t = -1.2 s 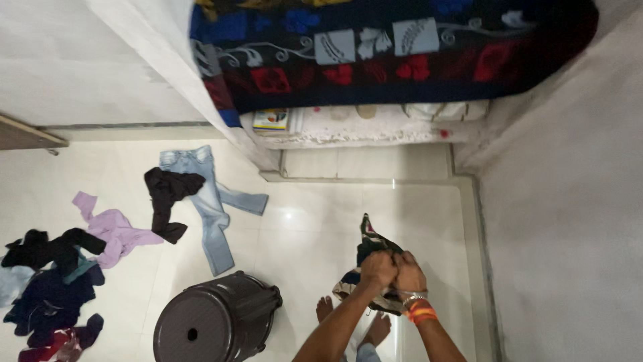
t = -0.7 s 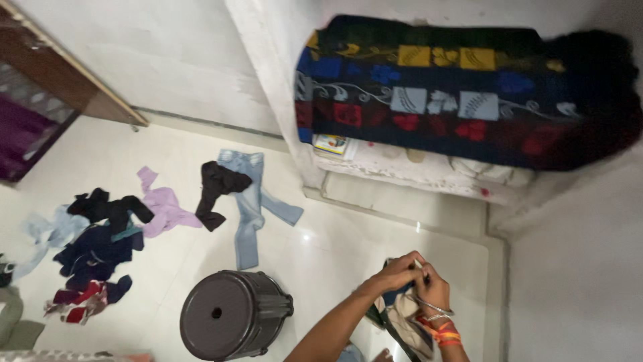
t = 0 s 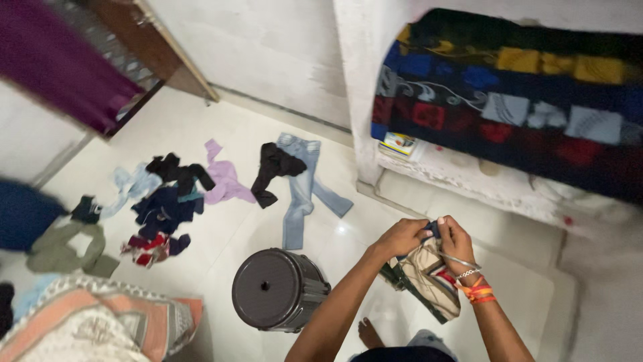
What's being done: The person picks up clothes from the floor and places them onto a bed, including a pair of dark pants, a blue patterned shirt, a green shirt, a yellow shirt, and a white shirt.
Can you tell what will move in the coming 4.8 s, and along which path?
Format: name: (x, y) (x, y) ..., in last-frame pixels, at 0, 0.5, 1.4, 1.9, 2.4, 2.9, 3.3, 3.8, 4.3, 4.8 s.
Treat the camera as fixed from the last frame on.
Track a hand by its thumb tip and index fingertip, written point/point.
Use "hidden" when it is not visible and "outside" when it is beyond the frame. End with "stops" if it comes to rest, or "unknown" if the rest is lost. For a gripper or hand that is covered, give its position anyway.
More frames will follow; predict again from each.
beige and dark green patterned garment: (424, 277) (398, 253) (367, 318) outside outside outside outside outside outside outside
left hand: (430, 231)/(428, 228) (393, 203)/(394, 202) (313, 284)/(314, 285) (253, 355)/(258, 355) outside outside outside outside outside outside
right hand: (439, 220)/(439, 231) (397, 207)/(400, 221) (317, 275)/(312, 283) (262, 337)/(272, 348) outside outside outside outside outside outside

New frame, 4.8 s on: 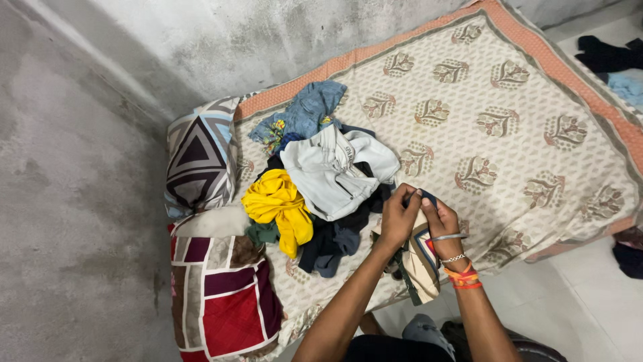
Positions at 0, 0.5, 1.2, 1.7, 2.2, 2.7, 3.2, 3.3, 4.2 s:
beige and dark green patterned garment: (418, 258) (416, 212) (376, 179) (374, 187) (377, 187) (381, 195) (381, 195) (381, 195) hidden
left hand: (419, 193)/(416, 197) (412, 167)/(409, 164) (386, 181)/(383, 176) (388, 203)/(382, 197) (389, 198)/(386, 197) (419, 205)/(412, 198) (487, 223)/(485, 217) (505, 230)/(503, 222) outside
right hand: (425, 202)/(415, 198) (418, 175)/(414, 176) (393, 178)/(383, 160) (383, 192)/(372, 178) (400, 210)/(388, 180) (416, 228)/(418, 196) (476, 241)/(489, 215) (493, 245)/(509, 219) outside

